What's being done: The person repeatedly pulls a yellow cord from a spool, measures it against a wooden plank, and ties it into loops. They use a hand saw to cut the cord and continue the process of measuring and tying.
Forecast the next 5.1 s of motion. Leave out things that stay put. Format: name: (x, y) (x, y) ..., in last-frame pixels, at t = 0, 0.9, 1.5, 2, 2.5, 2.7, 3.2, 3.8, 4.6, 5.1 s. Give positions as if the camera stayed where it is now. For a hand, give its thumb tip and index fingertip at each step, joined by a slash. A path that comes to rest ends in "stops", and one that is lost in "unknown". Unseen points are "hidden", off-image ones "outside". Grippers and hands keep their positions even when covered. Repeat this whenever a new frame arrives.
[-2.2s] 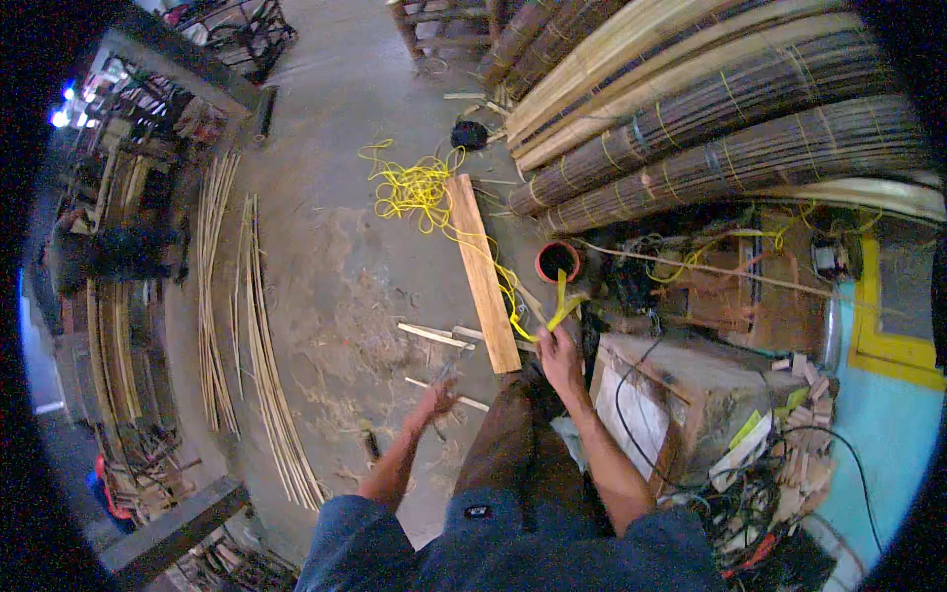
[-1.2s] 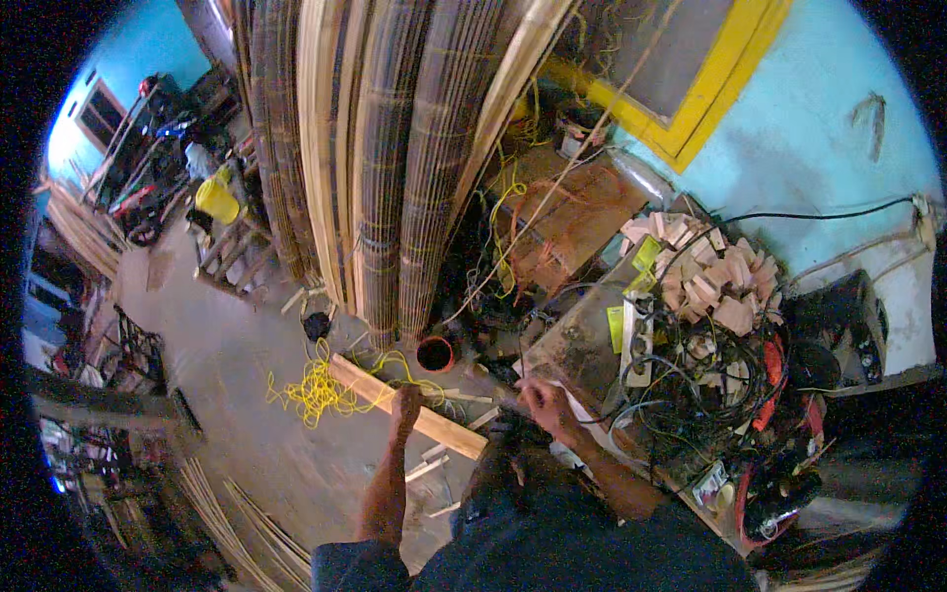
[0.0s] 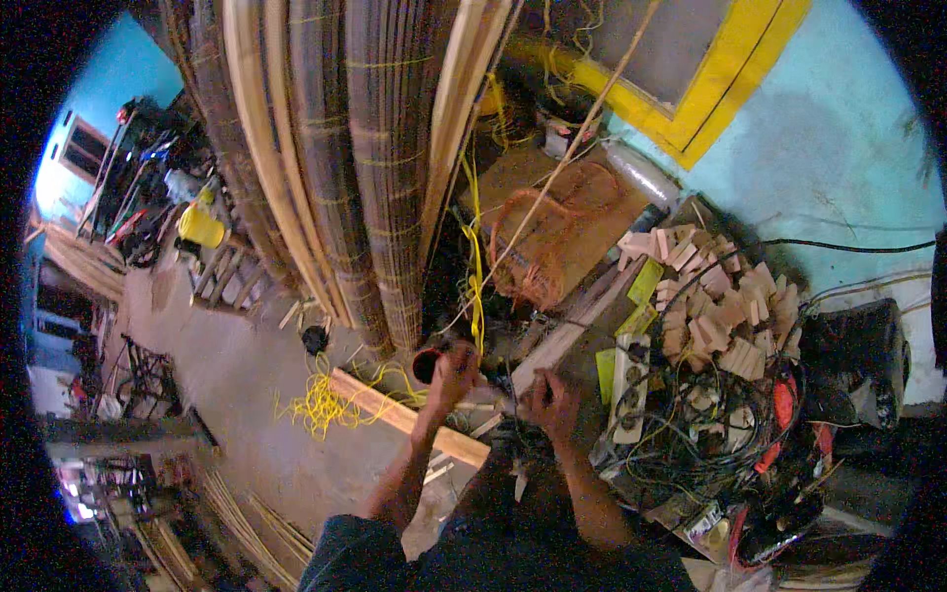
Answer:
long yellow cord: (476, 296) (409, 446) (378, 463) (391, 460) (430, 427) (416, 475) (393, 485) outside (363, 503) outside
left hand: (476, 354)/(476, 357) (324, 561)/(336, 565) (341, 530)/(358, 538) (292, 530)/(304, 535) (365, 503)/(390, 510) (352, 490)/(366, 489) (284, 511)/(289, 507) outside (319, 541)/(325, 521) outside
right hand: (537, 381)/(538, 372) (521, 331)/(522, 323) (388, 482)/(399, 473) (450, 459)/(458, 450) (420, 492)/(428, 482) (422, 508)/(432, 497) (442, 509)/(450, 500) (661, 398)/(665, 384) (363, 536)/(370, 523) (606, 401)/(611, 397)

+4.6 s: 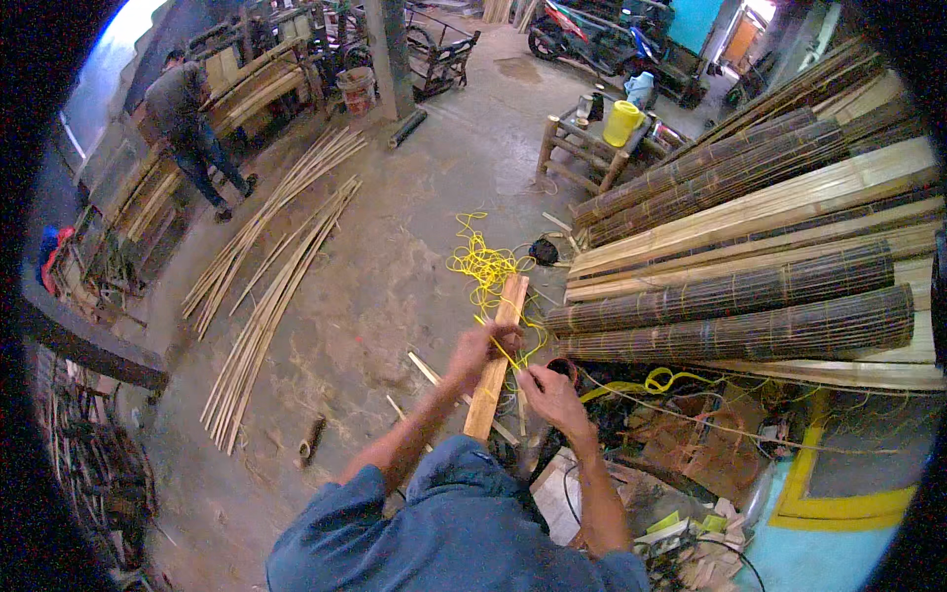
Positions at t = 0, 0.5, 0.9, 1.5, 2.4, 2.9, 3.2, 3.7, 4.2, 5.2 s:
long yellow cord: (509, 357) (390, 459) (557, 367) (490, 387) (535, 358) (430, 509) (566, 375) (489, 381) (577, 426) (436, 485)
left hand: (489, 322)/(506, 325) (193, 219)/(206, 227) (505, 355)/(509, 366) (280, 233)/(284, 236) (458, 283)/(482, 295) (286, 288)/(284, 295) (524, 367)/(532, 395) (291, 256)/(306, 262) (437, 332)/(449, 337) (209, 291)/(210, 303)
right hand: (529, 377)/(536, 381) (727, 517)/(721, 521) (569, 385)/(569, 391) (709, 508)/(708, 507) (592, 422)/(592, 423) (739, 526)/(726, 524) (589, 390)/(588, 399) (687, 488)/(686, 483) (654, 448)/(651, 451) (736, 509)/(729, 511)

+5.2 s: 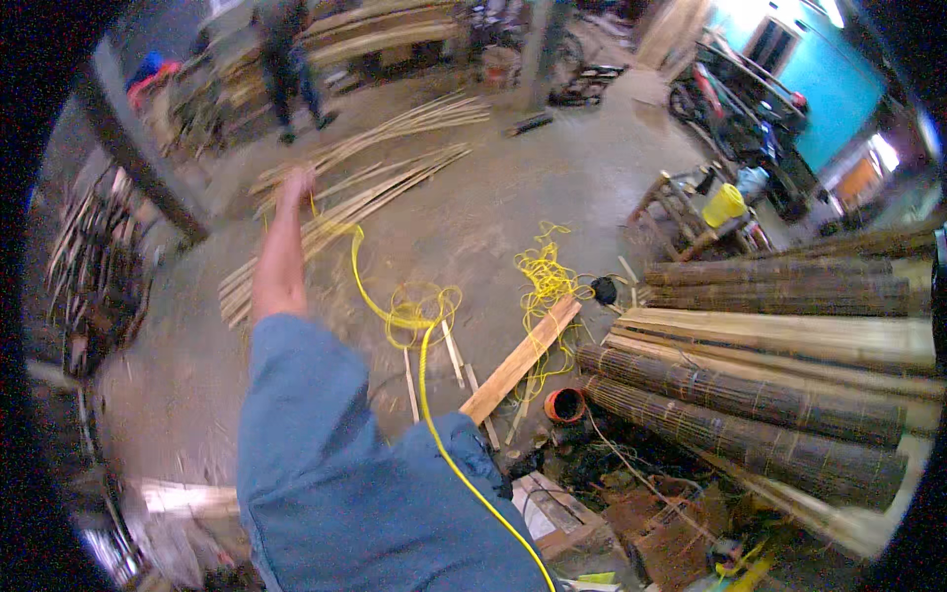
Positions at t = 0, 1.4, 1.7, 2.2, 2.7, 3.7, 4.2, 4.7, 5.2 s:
long yellow cord: (432, 429) (596, 383) (532, 368) (558, 401) (540, 368) (610, 393) (597, 436) (605, 406) (580, 435)
left hand: (304, 172)/(298, 184) (575, 235)/(565, 249) (389, 131)/(387, 139) (557, 402)/(540, 411) (415, 177)/(409, 177) (561, 266)/(568, 267) (520, 274)/(532, 256) (565, 296)/(567, 295) (538, 282)/(554, 269)
right hand: (677, 587)/(669, 588) (621, 466)/(612, 471) (649, 539)/(652, 534) (571, 402)/(565, 410) (643, 518)/(635, 523) (628, 468)/(616, 473) (616, 474)/(605, 478) (622, 490)/(612, 494) (603, 476)/(592, 476)

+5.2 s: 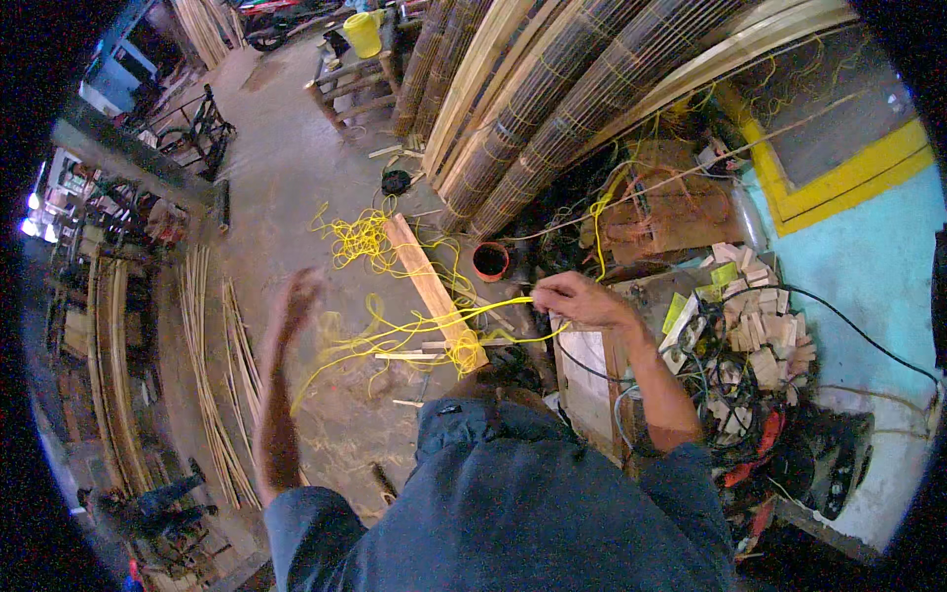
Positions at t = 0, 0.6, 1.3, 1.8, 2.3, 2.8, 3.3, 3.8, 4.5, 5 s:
long yellow cord: (481, 308) (438, 261) (510, 272) (442, 234) (437, 267) (525, 275) (485, 228) (459, 246) (512, 230) (466, 226)
left hand: (318, 293)/(311, 271) (266, 242)/(265, 239) (480, 272)/(472, 289) (290, 192)/(296, 210) (214, 252)/(204, 247) (507, 280)/(508, 265) (340, 187)/(338, 196) (237, 225)/(228, 216) (434, 183)/(430, 204) (304, 167)/(307, 174)
right hand: (538, 298)/(538, 304) (589, 287)/(588, 300) (529, 285)/(524, 286) (569, 282)/(567, 295) (631, 284)/(624, 293) (538, 273)/(536, 285) (605, 282)/(605, 296) (654, 274)/(655, 291) (582, 283)/(577, 289) (587, 284)/(581, 294)

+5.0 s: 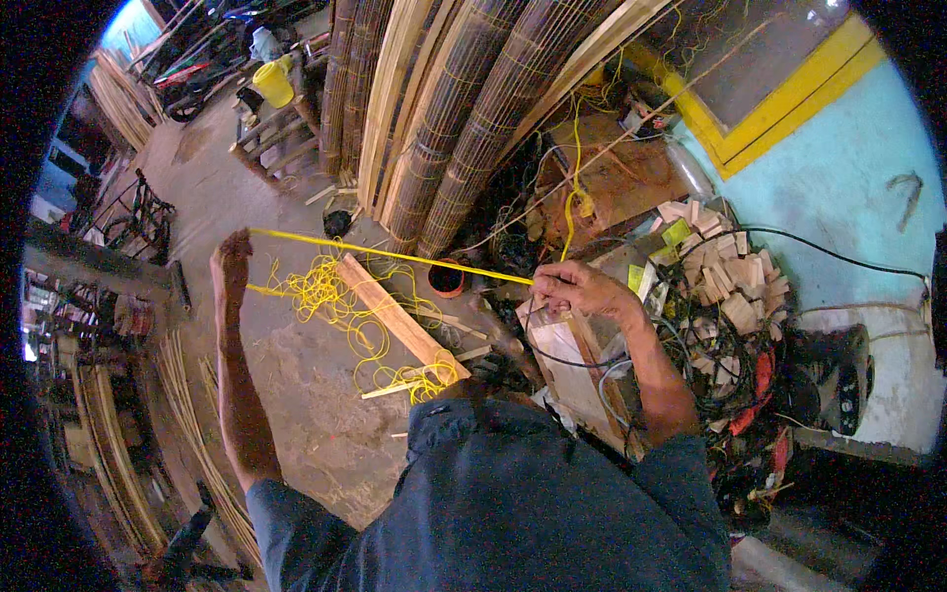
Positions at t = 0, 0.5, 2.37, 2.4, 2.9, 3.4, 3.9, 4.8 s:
long yellow cord: (407, 258) (471, 273) (592, 299) (589, 303) (598, 307) (524, 289) (592, 299) (583, 258)
long blade with black handle: hidden hidden hidden hidden (768, 367) (608, 227) (650, 218) (631, 309)
left hand: (245, 235)/(250, 241) (271, 299)/(265, 294) (567, 314)/(557, 324) (568, 314)/(557, 323) (593, 314)/(582, 318) (470, 268)/(465, 277) (585, 306)/(588, 297) (567, 274)/(568, 266)
right hand: (536, 286)/(534, 297) (522, 286)/(522, 289) (741, 501)/(746, 505) (743, 503)/(748, 507) (683, 385)/(691, 378) (571, 320)/(574, 311) (610, 298)/(612, 294) (649, 372)/(670, 357)

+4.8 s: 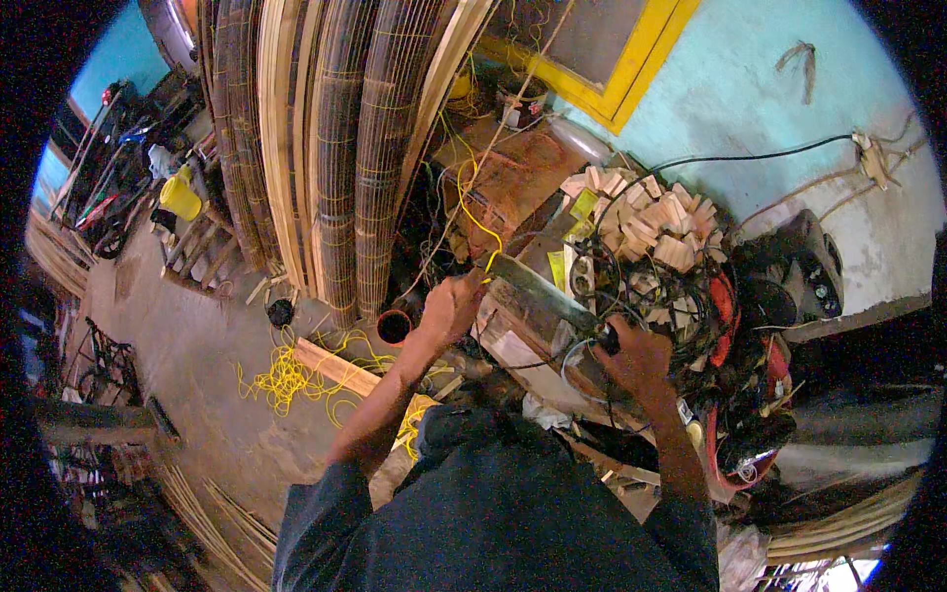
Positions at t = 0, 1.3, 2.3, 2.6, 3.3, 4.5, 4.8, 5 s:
long yellow cord: (488, 271) (410, 298) (477, 347) (483, 327) (463, 302) (463, 314) (457, 321) (482, 315)
long blade with black handle: (550, 300) (674, 269) stops
left hand: (479, 292)/(478, 284) (420, 289)/(435, 303) (474, 305)/(487, 313) (474, 339)/(472, 339) (452, 327)/(449, 313) (468, 328)/(467, 322) (457, 329)/(461, 342) (449, 332)/(458, 349)
right hand: (598, 349)/(613, 326) (661, 295)/(675, 288) (496, 309)/(496, 300) (511, 307)/(511, 286) (474, 336)/(472, 331) (471, 325)/(476, 325) (479, 325)/(479, 327) (523, 281)/(512, 290)

